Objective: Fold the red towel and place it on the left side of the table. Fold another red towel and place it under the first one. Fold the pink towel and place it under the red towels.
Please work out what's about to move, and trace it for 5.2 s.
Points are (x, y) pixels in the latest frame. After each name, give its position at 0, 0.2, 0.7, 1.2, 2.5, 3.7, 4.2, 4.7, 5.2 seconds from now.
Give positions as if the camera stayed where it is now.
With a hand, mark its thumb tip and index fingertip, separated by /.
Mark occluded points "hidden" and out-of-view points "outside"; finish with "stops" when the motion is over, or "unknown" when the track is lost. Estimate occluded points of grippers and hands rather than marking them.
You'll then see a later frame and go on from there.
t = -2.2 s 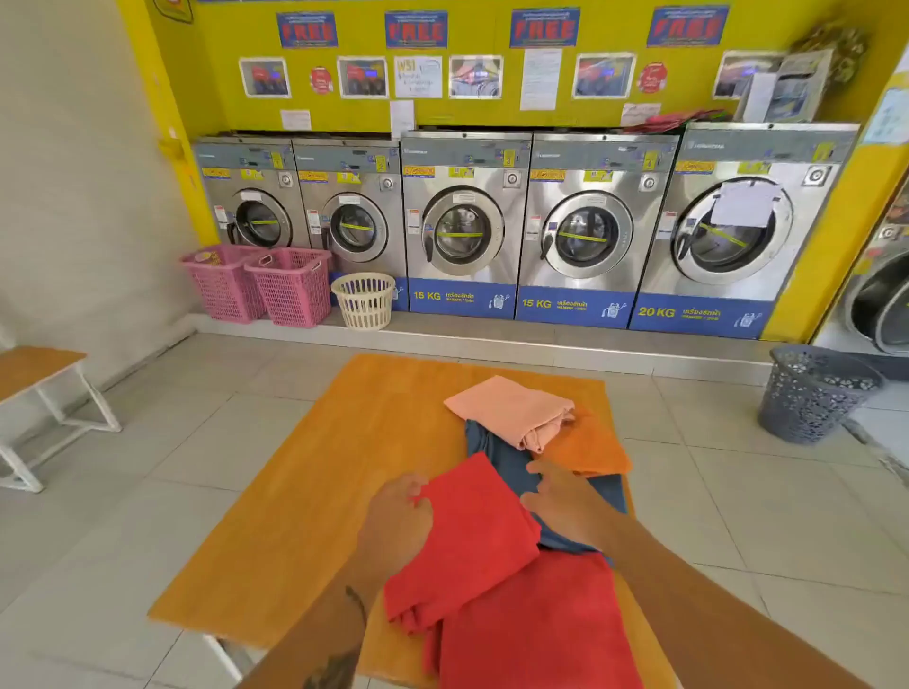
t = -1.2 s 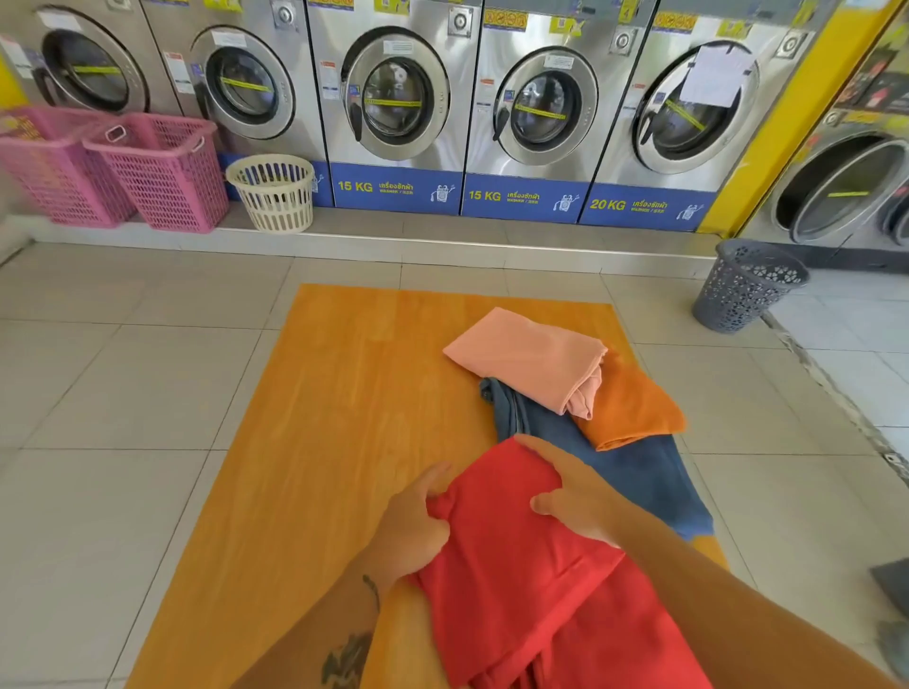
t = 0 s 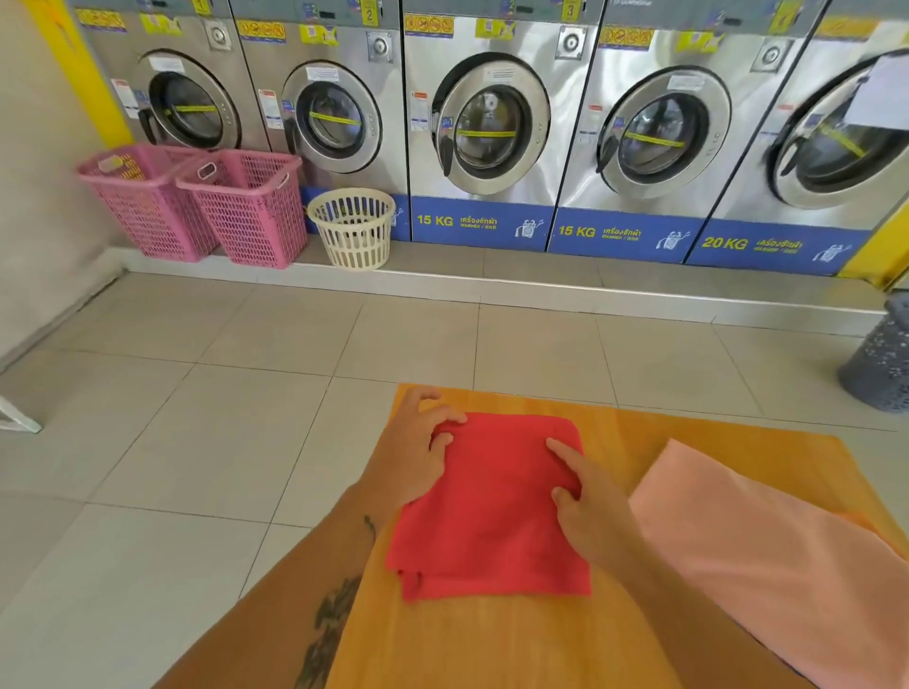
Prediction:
red folded towel: (494, 504) (485, 470) (487, 466) (479, 458) stops
red folded towel: outside outside outside outside outside (482, 644) stops
pink folded towel: (774, 568) (774, 568) (774, 568) (774, 568) (774, 568) (774, 568) (774, 568) (788, 573) (752, 558)
left hand: (445, 433)/(465, 422) (448, 403)/(462, 396) (439, 421)/(452, 405) outside outside (424, 606)/(433, 547) (504, 582)/(516, 539) (728, 546)/(727, 498) (695, 523)/(672, 470)
right hand: (558, 488)/(548, 436) (540, 457)/(540, 416) (540, 483)/(543, 434) outside outside (547, 647)/(550, 567) (670, 668)/(660, 587) outside (854, 572)/(876, 535)

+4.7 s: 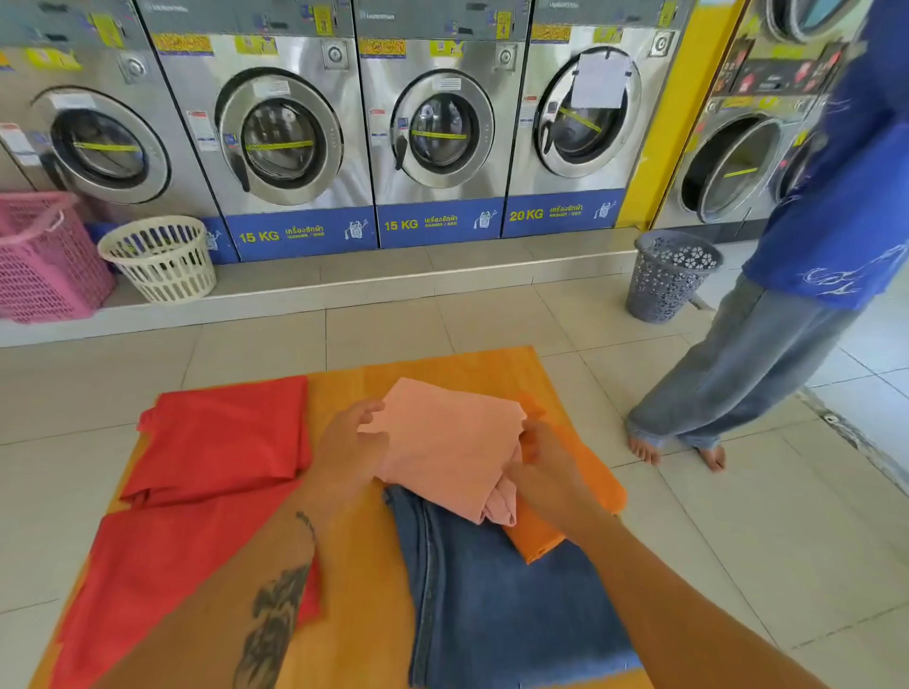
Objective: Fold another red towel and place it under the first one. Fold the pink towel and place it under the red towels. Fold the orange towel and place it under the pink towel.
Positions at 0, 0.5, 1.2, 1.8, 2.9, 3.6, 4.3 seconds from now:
pink folded towel: (447, 445) (447, 448) (431, 434) (261, 592) outside outside outside
orange folded towel: (582, 483) (582, 483) (582, 483) (582, 483) (582, 483) (582, 483) (529, 471)
left hand: (380, 436)/(386, 404) (396, 432)/(389, 400) (374, 423)/(385, 373) (141, 608)/(141, 550) outside (315, 566)/(315, 524) (505, 420)/(497, 397)
right hand: (508, 468)/(512, 428) (479, 429)/(508, 402) (483, 429)/(473, 384) (336, 573)/(304, 517) outside (496, 600)/(504, 547) (567, 481)/(597, 452)

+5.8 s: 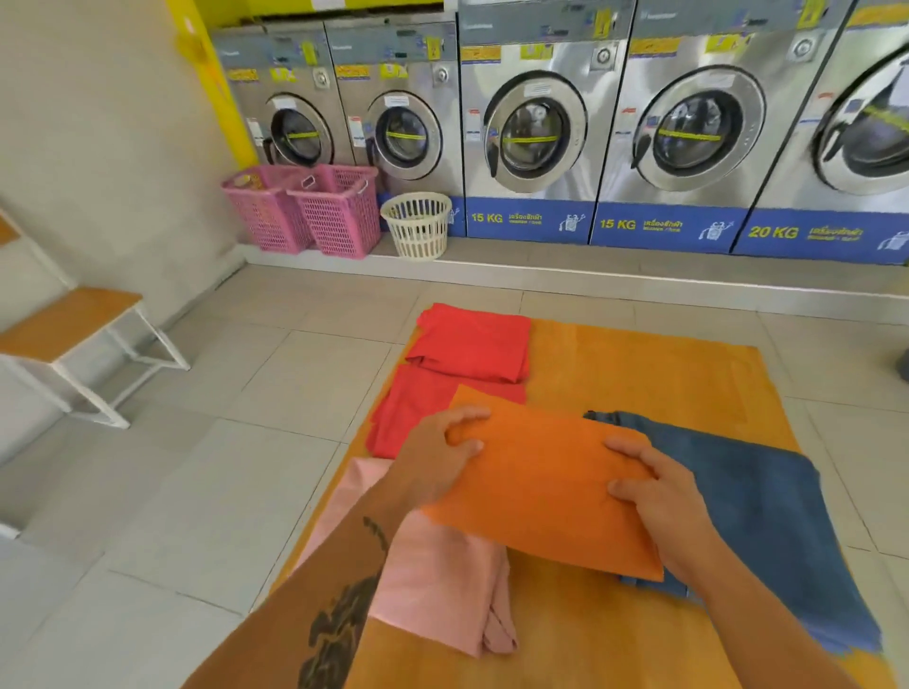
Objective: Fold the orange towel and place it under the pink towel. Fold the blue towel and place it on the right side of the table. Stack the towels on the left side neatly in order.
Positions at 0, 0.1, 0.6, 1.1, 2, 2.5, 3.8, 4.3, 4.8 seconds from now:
red folded towel: (423, 402) (423, 402) (423, 402) (423, 402) (423, 402) (423, 402) (423, 402) (423, 402) (449, 416)
orange folded towel: (547, 483) (509, 507) (390, 560) (401, 525) stops
folded blue jeans: (746, 519) (746, 519) (746, 519) (746, 519) (731, 520) (706, 466) (684, 381) stops
left hand: (480, 441)/(491, 410) (441, 459)/(454, 428) (323, 532)/(336, 499) (330, 476)/(344, 449) (660, 499)/(630, 457) (661, 458)/(643, 406) (571, 406)/(580, 385) (441, 416)/(441, 381) (416, 403)/(403, 371)
right hand: (611, 482)/(604, 441) (574, 506)/(566, 462) (448, 567)/(442, 520) (508, 548)/(510, 501) (827, 541)/(833, 504) (762, 482)/(765, 434) (703, 422)/(710, 383) (557, 426)/(557, 398) (474, 406)/(493, 384)

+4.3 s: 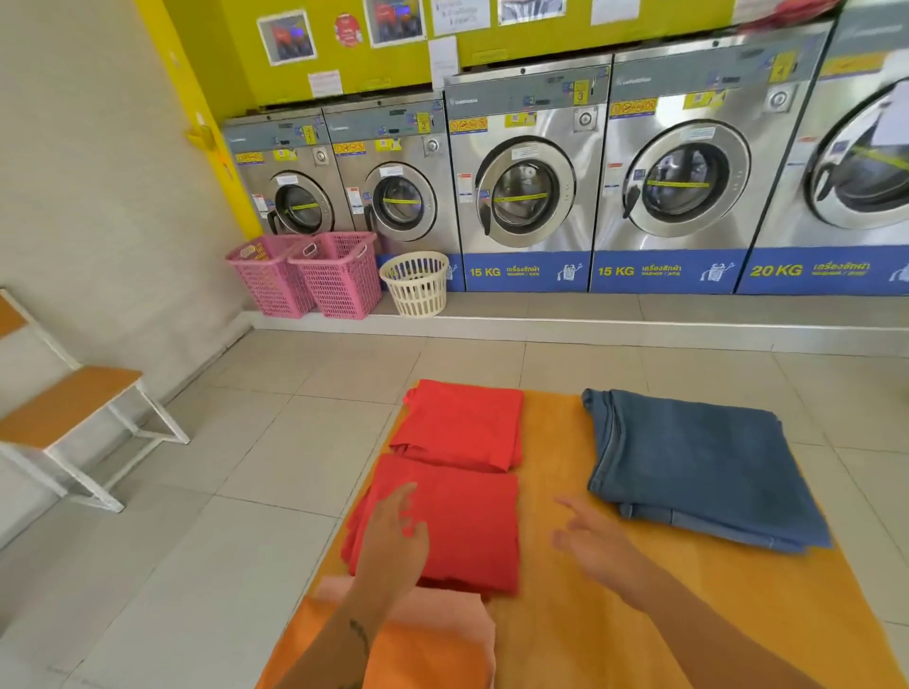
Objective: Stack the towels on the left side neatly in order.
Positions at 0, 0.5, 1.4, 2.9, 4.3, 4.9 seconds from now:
red folded towel: (443, 519) (436, 518) (452, 399) (439, 430) stops
orange folded towel: (405, 659) (405, 659) hidden outside (384, 666) (434, 494)
left hand: (419, 528)/(419, 484) (397, 505)/(384, 465) (414, 392)/(420, 358) (310, 678)/(336, 631) (343, 643)/(361, 583) (384, 473)/(387, 431)
right hand: (550, 536)/(551, 497) (459, 507)/(482, 477) (482, 394)/(498, 363) outside/(427, 646) (443, 688)/(443, 622) (486, 487)/(481, 452)

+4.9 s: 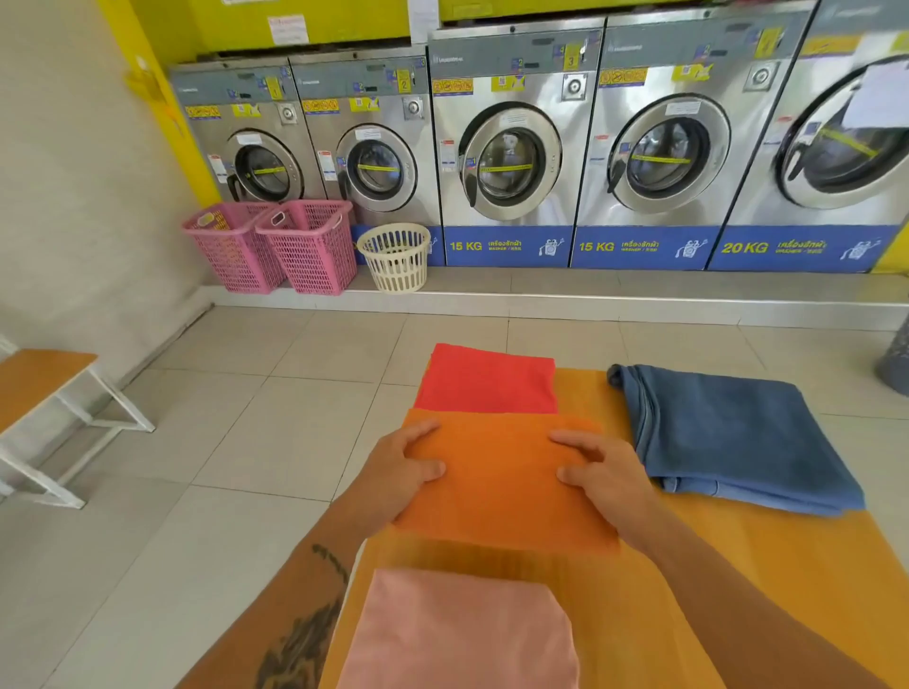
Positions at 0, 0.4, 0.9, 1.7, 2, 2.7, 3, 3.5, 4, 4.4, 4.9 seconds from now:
pink folded towel: (462, 636) (462, 636) (462, 636) (462, 636) outside outside (557, 619) (489, 355) (483, 367) stops
orange folded towel: (504, 479) (476, 337) (470, 353) (428, 354) stops
left hand: (447, 459)/(442, 414) (446, 345)/(445, 313) (447, 380)/(450, 352) (390, 565)/(404, 538) (420, 646)/(431, 618) (511, 652)/(489, 576) (501, 586)/(498, 526) (442, 340)/(452, 311) (418, 362)/(415, 355) (429, 343)/(426, 350) (430, 355)/(432, 367)
right hand: (557, 469)/(547, 432) (535, 355)/(527, 330) (536, 376)/(534, 355) (561, 547)/(553, 525) (534, 671)/(530, 603) (602, 669)/(632, 577) (605, 610)/(591, 545) (535, 357)/(534, 320) (545, 359)/(559, 344) (542, 356)/(548, 355) (544, 364)/(554, 370)

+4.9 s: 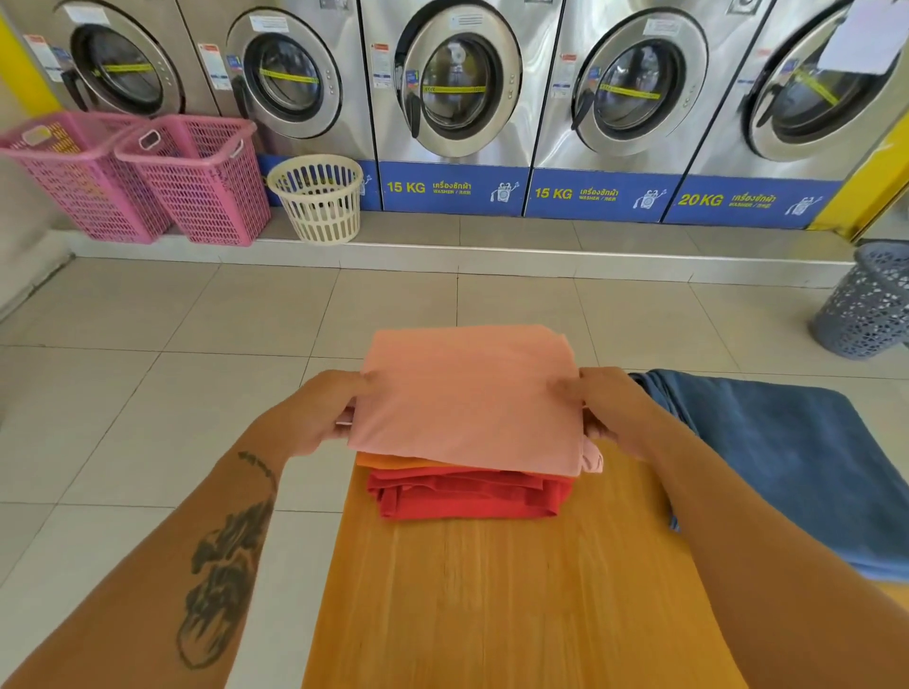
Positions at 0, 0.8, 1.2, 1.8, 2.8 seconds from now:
left hand: (382, 379)/(384, 390) (432, 350)/(437, 325) (443, 366)/(429, 339) (374, 371)/(379, 357) (444, 360)/(439, 339)
right hand: (553, 390)/(570, 401) (515, 367)/(526, 323) (501, 371)/(506, 346) (567, 376)/(563, 369) (509, 363)/(511, 345)

